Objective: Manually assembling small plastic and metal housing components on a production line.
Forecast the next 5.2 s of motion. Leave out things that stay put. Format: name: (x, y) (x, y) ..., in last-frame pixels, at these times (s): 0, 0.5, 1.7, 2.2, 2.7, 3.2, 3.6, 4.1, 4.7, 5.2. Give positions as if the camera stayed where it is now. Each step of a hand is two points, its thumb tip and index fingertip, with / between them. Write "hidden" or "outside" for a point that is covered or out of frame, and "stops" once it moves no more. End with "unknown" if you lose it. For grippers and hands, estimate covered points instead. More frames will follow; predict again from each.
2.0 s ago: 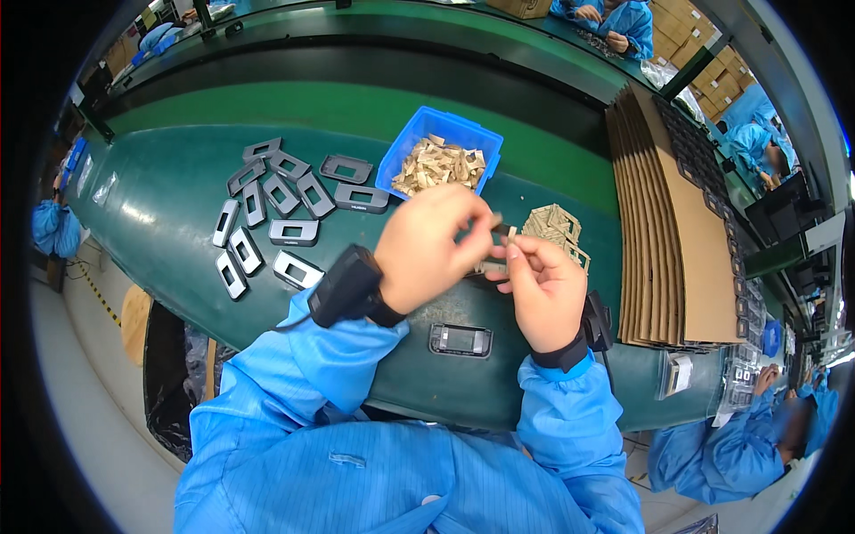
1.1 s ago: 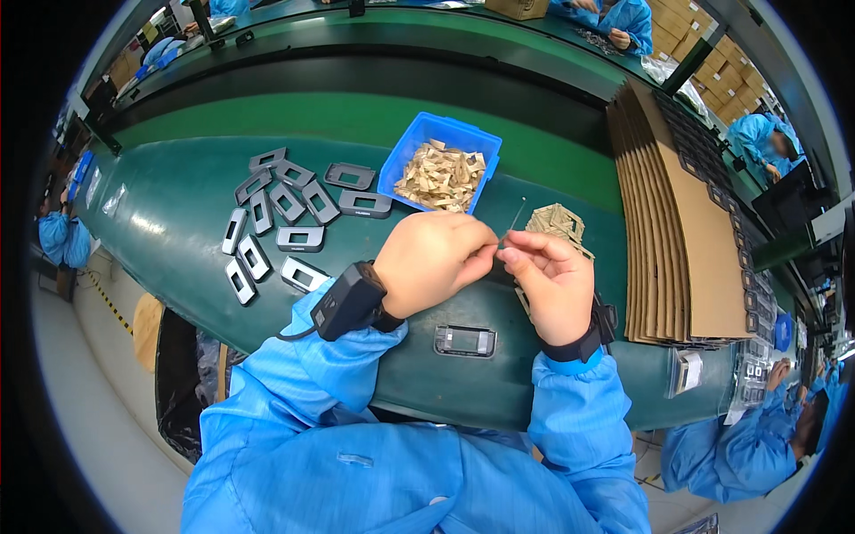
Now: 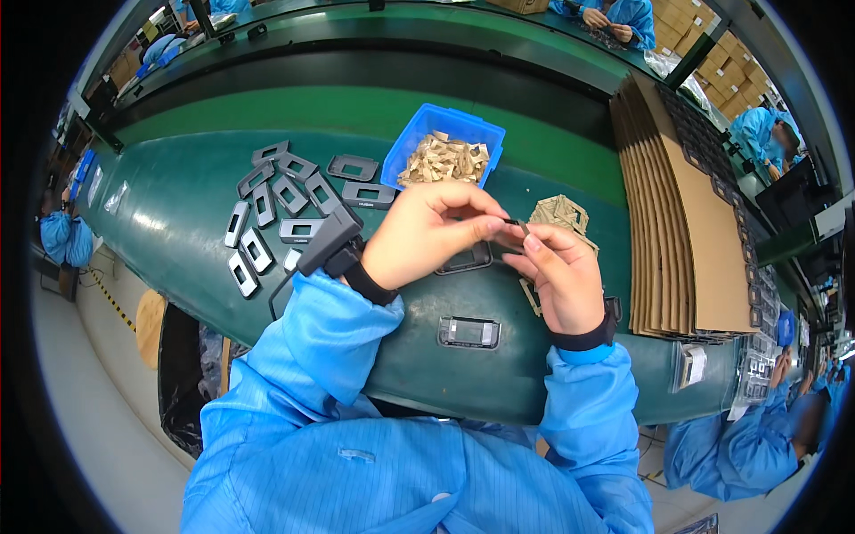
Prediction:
black adhesive gasket with tan backing: (514, 236) (484, 248) (424, 368) (424, 368) (426, 368) (432, 372) hidden hidden hidden hidden
gray plastic housing shell: (295, 262) hidden (416, 369) (422, 371) (425, 371) (427, 373) (435, 370) (388, 306) hidden hidden
black adhesive gasket with tan backing: hidden hidden hidden hidden hidden hidden hidden (582, 247) (553, 219) (528, 250)
left hand: (494, 227)/(500, 217) (366, 255)/(396, 222) (404, 392)/(404, 351) (401, 385)/(412, 357) (391, 390)/(408, 376) (412, 348)/(412, 343) (424, 356)/(418, 342) (372, 305)/(378, 275) (525, 226)/(529, 197) (509, 246)/(518, 229)
right hand: (527, 238)/(517, 226) (507, 269)/(501, 243) (446, 385)/(440, 362) (443, 391)/(441, 360) (444, 391)/(438, 359) (453, 371)/(465, 377) (447, 368)/(464, 374) (602, 270)/(603, 249) (554, 239)/(562, 216) (539, 238)/(526, 234)

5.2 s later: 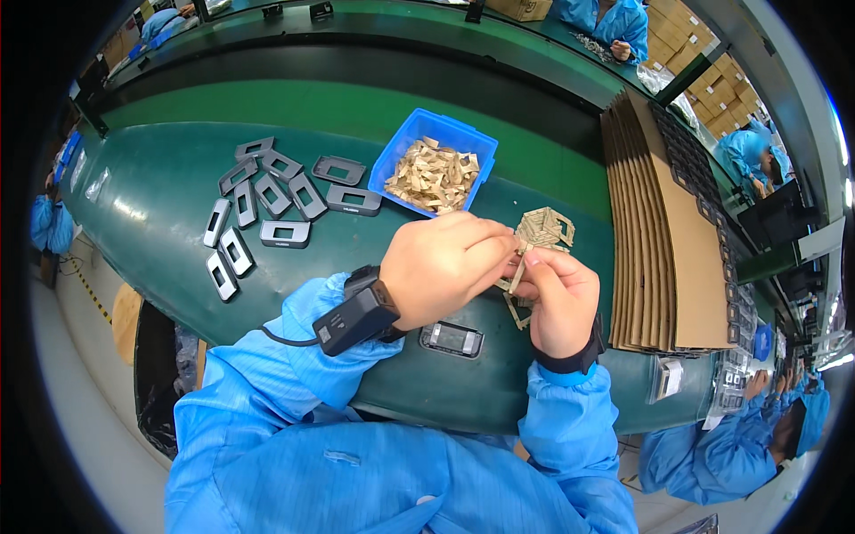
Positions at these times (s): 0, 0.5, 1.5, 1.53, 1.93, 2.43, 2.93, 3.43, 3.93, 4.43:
black adhesive gasket with tan backing: (516, 266) (506, 268) (479, 252) (478, 248) (489, 243) (509, 265) (507, 251) (503, 260) (499, 239) (541, 251)
gray plastic housing shell: (353, 200) (353, 200) (353, 200) (353, 200) (353, 200) (353, 200) (353, 200) (353, 200) (353, 200) (342, 227)
left hand: (497, 261)/(508, 246) (492, 265)/(495, 253) (469, 258)/(474, 247) (462, 253)/(468, 244) (476, 245)/(477, 243) (436, 182)/(437, 166) (481, 236)/(488, 222) (465, 224)/(472, 218) (349, 198)/(356, 186) (334, 234)/(358, 214)
right hand: (527, 254)/(514, 249) (507, 261)/(504, 258) (496, 257)/(494, 236) (484, 259)/(483, 234) (496, 256)/(499, 235) (516, 257)/(515, 240) (535, 256)/(509, 247) (533, 268)/(506, 260) (497, 262)/(510, 227) (542, 284)/(554, 249)

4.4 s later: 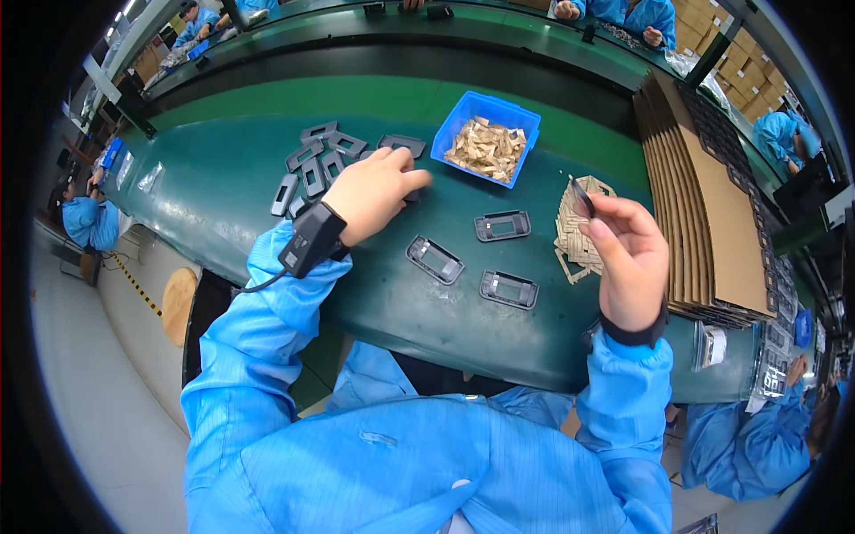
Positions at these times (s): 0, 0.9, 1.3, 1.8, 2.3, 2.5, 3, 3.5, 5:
black adhesive gasket with tan backing: (583, 199) (472, 326) (467, 331) (468, 330) (469, 331) (466, 326) hidden hidden hidden
gray plastic housing shell: (405, 192) (465, 325) (464, 330) (466, 329) (468, 330) (465, 326) (486, 335) (487, 322) (505, 302)
left hand: (397, 202)/(418, 183) (444, 352)/(452, 308) (443, 353)/(457, 325) (446, 354)/(458, 323) (441, 355)/(458, 324) (437, 351)/(456, 326) (474, 380)/(474, 353) (487, 308)/(485, 292) (485, 284)/(493, 254)
right hand: (585, 228)/(594, 198) (483, 345)/(481, 318) (478, 351)/(478, 320) (480, 353)/(480, 317) (481, 354)/(483, 318) (479, 349)/(481, 311) (502, 342)/(510, 324) (506, 313)/(506, 301) (532, 323)/(534, 267)

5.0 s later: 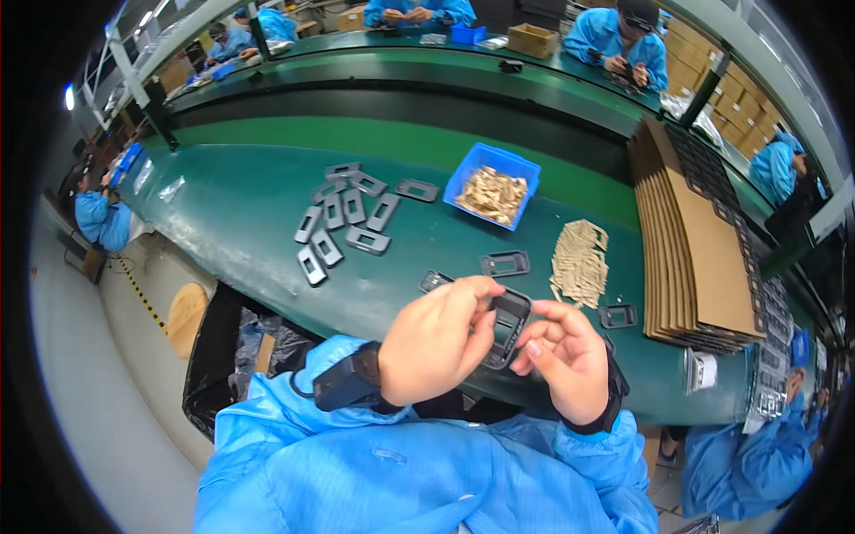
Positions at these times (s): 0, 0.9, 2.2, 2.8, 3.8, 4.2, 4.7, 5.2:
gray plastic housing shell: (504, 328) (543, 257) (550, 274) (553, 263) (558, 254) (553, 256) (559, 241) (549, 260)
left hand: (487, 316)/(494, 290) (553, 263)/(563, 232) (553, 284)/(569, 261) (552, 252)/(563, 237) (542, 241)/(540, 235) (538, 236)/(535, 234) (476, 189)/(477, 182) (498, 203)/(492, 201)
right hand: (527, 349)/(529, 302) (553, 284)/(565, 245) (564, 299)/(569, 269) (570, 264)/(571, 248) (560, 280)/(570, 271) (549, 289)/(562, 260) (577, 249)/(571, 234) (566, 258)/(564, 256)

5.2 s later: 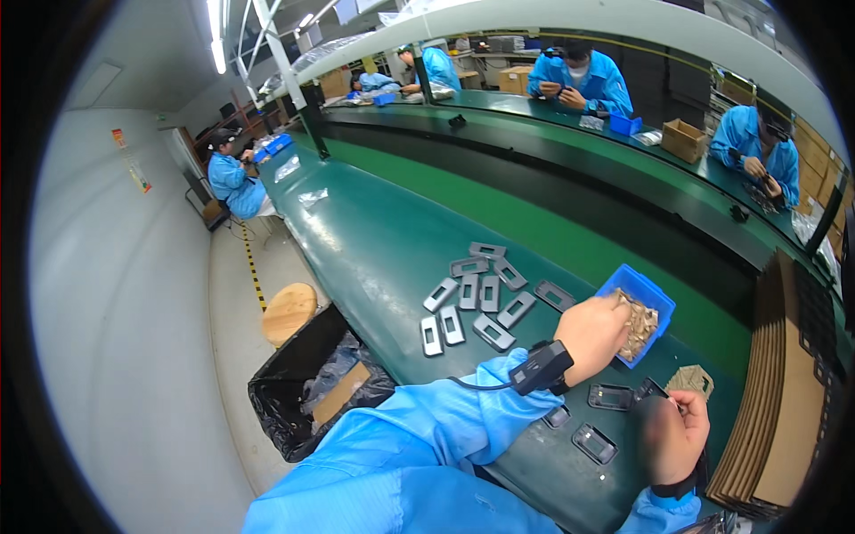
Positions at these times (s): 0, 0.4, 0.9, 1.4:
gray plastic housing shell: (655, 396) (657, 410) (661, 409) (646, 422)
left hand: (629, 327)/(624, 323) (658, 407)/(671, 390) (647, 403)/(666, 390) (654, 404)/(661, 396)

